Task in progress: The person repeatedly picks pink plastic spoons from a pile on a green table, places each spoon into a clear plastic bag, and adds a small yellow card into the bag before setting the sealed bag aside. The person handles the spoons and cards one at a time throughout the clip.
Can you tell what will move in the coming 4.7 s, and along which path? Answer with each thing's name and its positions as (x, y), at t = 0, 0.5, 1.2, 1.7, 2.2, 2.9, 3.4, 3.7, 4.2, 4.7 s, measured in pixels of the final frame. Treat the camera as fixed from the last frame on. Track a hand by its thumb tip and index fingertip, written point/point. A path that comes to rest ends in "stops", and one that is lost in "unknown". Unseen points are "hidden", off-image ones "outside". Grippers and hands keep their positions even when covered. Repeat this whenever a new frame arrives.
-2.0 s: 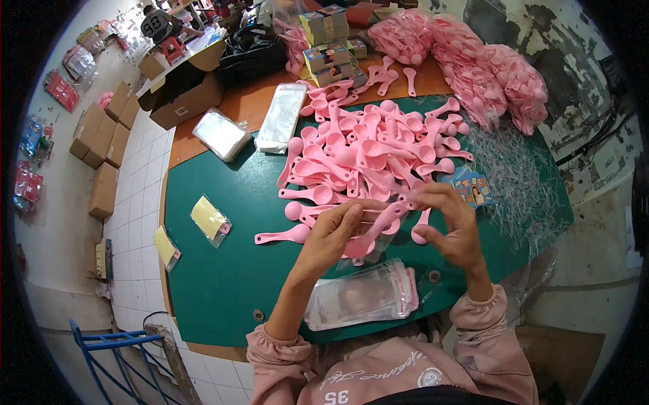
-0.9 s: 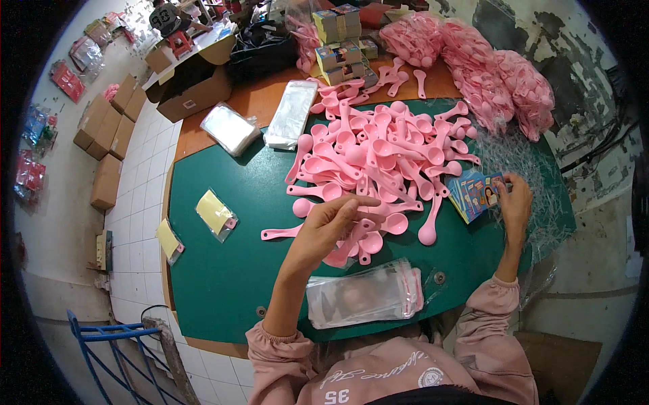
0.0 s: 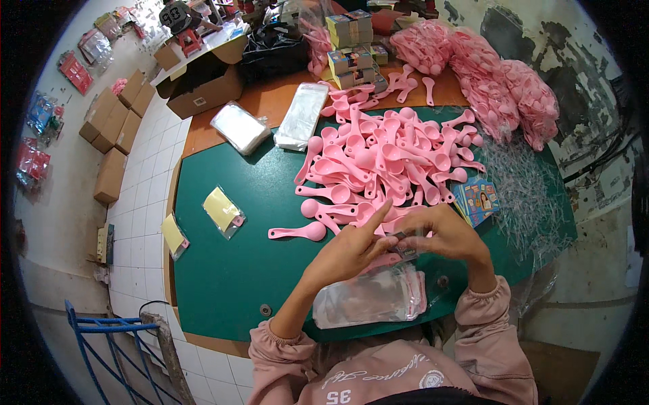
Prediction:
pink plastic spoon: (377, 263) (392, 244) (378, 236) (379, 235) (377, 241) (378, 241) (379, 239) (376, 240) (401, 232) (396, 241)
clear plastic bag: (388, 253) (394, 237) (376, 214) (376, 216) (373, 221) (372, 220) (374, 218) (369, 219) (390, 216) (383, 221)
picture card with yellow back: (406, 241) (392, 227) (373, 199) (374, 200) (372, 206) (370, 204) (373, 205) (367, 206) (387, 200) (380, 212)
left hand: (394, 248)/(394, 209) (362, 249)/(365, 197) (367, 244)/(352, 216) (369, 266)/(359, 234) (369, 261)/(360, 230) (369, 256)/(369, 238) (370, 259)/(366, 235) (365, 250)/(361, 230) (369, 252)/(377, 244) (375, 267)/(372, 259)
right hand: (406, 245)/(412, 231) (412, 228)/(414, 217) (396, 269)/(386, 238) (392, 276)/(392, 263) (384, 278)/(387, 267) (403, 267)/(405, 253) (384, 275)/(382, 264) (394, 281)/(396, 270) (471, 216)/(474, 190) (404, 255)/(407, 242)

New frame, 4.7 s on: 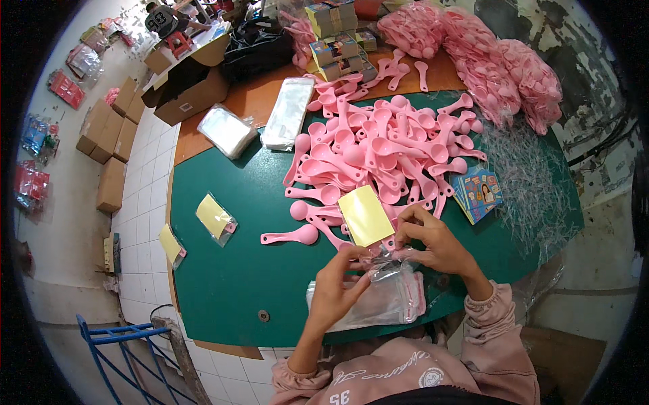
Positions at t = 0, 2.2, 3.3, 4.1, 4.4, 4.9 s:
pink plastic spoon: (387, 243) (228, 211) stops
clear plastic bag: (370, 225) (215, 204) stops
picture card with yellow back: (366, 216) (210, 201) stops
pink plastic spoon: hidden (425, 250) (408, 259) (342, 253) stops
clear plastic bag: hidden (368, 295) (354, 282) (351, 246) stops
picture card with yellow back: (483, 191) (483, 191) (483, 191) (486, 189) (502, 183) (404, 217)
left hand: (368, 269)/(365, 261) (379, 280)/(380, 268) (381, 275)/(386, 250) (348, 208)/(371, 208) (363, 213)/(379, 211) (363, 218)/(375, 219)
right hand: (398, 256)/(401, 243) (427, 242)/(433, 219) (424, 243)/(434, 225) (492, 182)/(501, 175) (507, 171)/(509, 165) (429, 205)/(429, 194)

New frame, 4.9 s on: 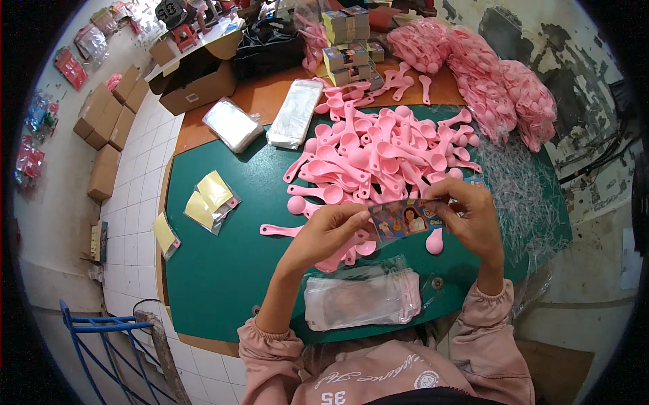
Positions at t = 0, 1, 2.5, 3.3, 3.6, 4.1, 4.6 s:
pink plastic spoon: (341, 252) (382, 246) (362, 248) (370, 248) (366, 242) (367, 250) (371, 252)
clear plastic bag: (353, 246) (381, 239) (351, 229) (359, 228) (353, 228) stops
picture card with yellow back: (406, 218) (375, 229) (347, 217) (356, 215) (348, 216) stops
left hand: (369, 216)/(378, 218) (351, 255)/(356, 205) (348, 274)/(324, 236) (357, 259)/(365, 250) (356, 264)/(364, 254) (351, 269)/(347, 258) (351, 266)/(347, 262)
right hand: (431, 207)/(432, 196) (403, 231)/(403, 222) (369, 287)/(365, 274) (513, 170)/(513, 164) (385, 262)/(383, 239) (378, 266)/(377, 253) (377, 244)/(378, 245)

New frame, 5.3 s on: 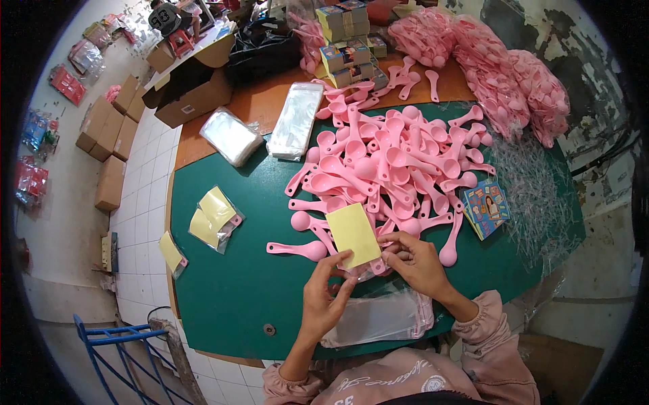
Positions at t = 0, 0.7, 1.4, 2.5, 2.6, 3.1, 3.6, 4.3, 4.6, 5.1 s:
pink plastic spoon: (376, 266) (213, 248) stops
clear plastic bag: (356, 242) (199, 246) stops
picture card with yellow back: (353, 235) (194, 242) stops
pink plastic spoon: (425, 223) (430, 215) (434, 301) (419, 265) (418, 265) (399, 251) (345, 270) (341, 260) (335, 254) (352, 263)
clear plastic bag: hidden (378, 312) (378, 313) (360, 286) (359, 286) (370, 276) (351, 262) (343, 254) (340, 244) (361, 251)
picture card with yellow back: (488, 206) (488, 206) (488, 206) (488, 206) (488, 206) (488, 206) (488, 205) (416, 186) (386, 212) (380, 232)
left hand: (351, 279)/(347, 257) (392, 291)/(388, 272) (393, 292)/(393, 276) (374, 273)/(369, 253) (374, 271)/(370, 250) (374, 251)/(381, 248) (339, 212)/(364, 217) (343, 213)/(358, 215) (343, 208)/(354, 208) (352, 237)/(347, 201)
right hand: (386, 256)/(384, 239) (453, 223)/(451, 210) (445, 285)/(458, 264) (457, 248)/(464, 239) (455, 246)/(464, 237) (415, 221)/(429, 210) (480, 199)/(486, 183) (453, 175)/(453, 160) (415, 192)/(412, 177) (381, 236)/(390, 226)

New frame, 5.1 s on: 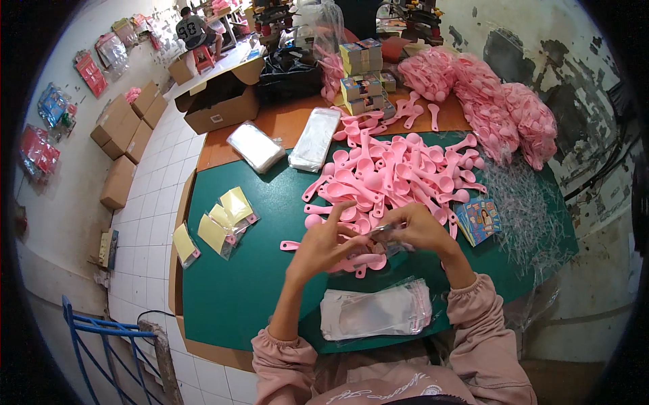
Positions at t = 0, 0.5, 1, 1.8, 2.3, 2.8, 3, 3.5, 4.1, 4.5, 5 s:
pink plastic spoon: (357, 260) (376, 244) (372, 248) (373, 248) (373, 248) (380, 242) (384, 244) (383, 248) (377, 249) (366, 257) (353, 259)
clear plastic bag: (365, 250) (377, 238) (371, 225) (367, 228) (368, 234) (370, 231) (369, 228) (363, 233) (361, 230) (359, 234) (337, 236)
picture card with yellow back: (382, 233) (373, 228) (369, 212) (366, 217) (365, 218) (368, 216) (367, 218) (360, 228) (359, 224) (357, 227) (333, 231)
left hand: (358, 239)/(355, 209) (341, 247)/(344, 214) (359, 248)/(346, 221) (354, 258)/(336, 226) (358, 259)/(359, 231) (356, 261)/(370, 250) (359, 268)/(364, 257) (363, 262)/(354, 259) (358, 256)/(342, 244) (348, 249)/(338, 237) (322, 242)/(317, 226)
right hand: (383, 239)/(391, 231) (393, 228)/(401, 230) (377, 254)/(369, 230) (361, 276)/(362, 264) (472, 229)/(469, 220) (389, 257)/(389, 243) (389, 251)/(391, 243) (387, 239)/(391, 237) (384, 244)/(380, 224) (380, 249)/(378, 226) (396, 250)/(388, 227)

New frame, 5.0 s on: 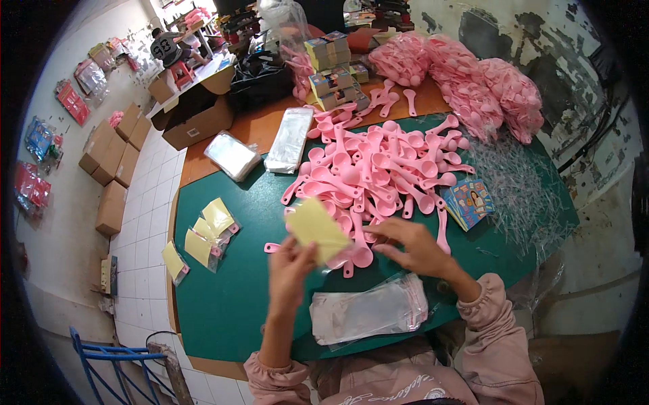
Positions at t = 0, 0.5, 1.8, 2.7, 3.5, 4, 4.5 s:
pink plastic spoon: (343, 257) (237, 253) stops
clear plastic bag: (321, 235) (221, 243) stops
picture card with yellow back: (317, 230) (217, 239) stops
pink plastic spoon: hidden hidden (374, 230) (367, 213) (362, 226) (370, 205) (373, 204)
clear plastic bag: (369, 310) (369, 310) (334, 259) (325, 269) (337, 267) stops
left hand: (307, 243)/(301, 227) (362, 282)/(357, 267) (346, 245)/(343, 226) (337, 235)/(339, 230) (346, 237)/(347, 228) (337, 236)/(343, 240) (338, 237)/(341, 240)
right hand: (385, 243)/(374, 220) (407, 228)/(410, 217) (370, 235)/(378, 236) (387, 196)/(388, 185) (375, 202)/(385, 193) (394, 189)/(407, 183) (399, 188)/(412, 181)

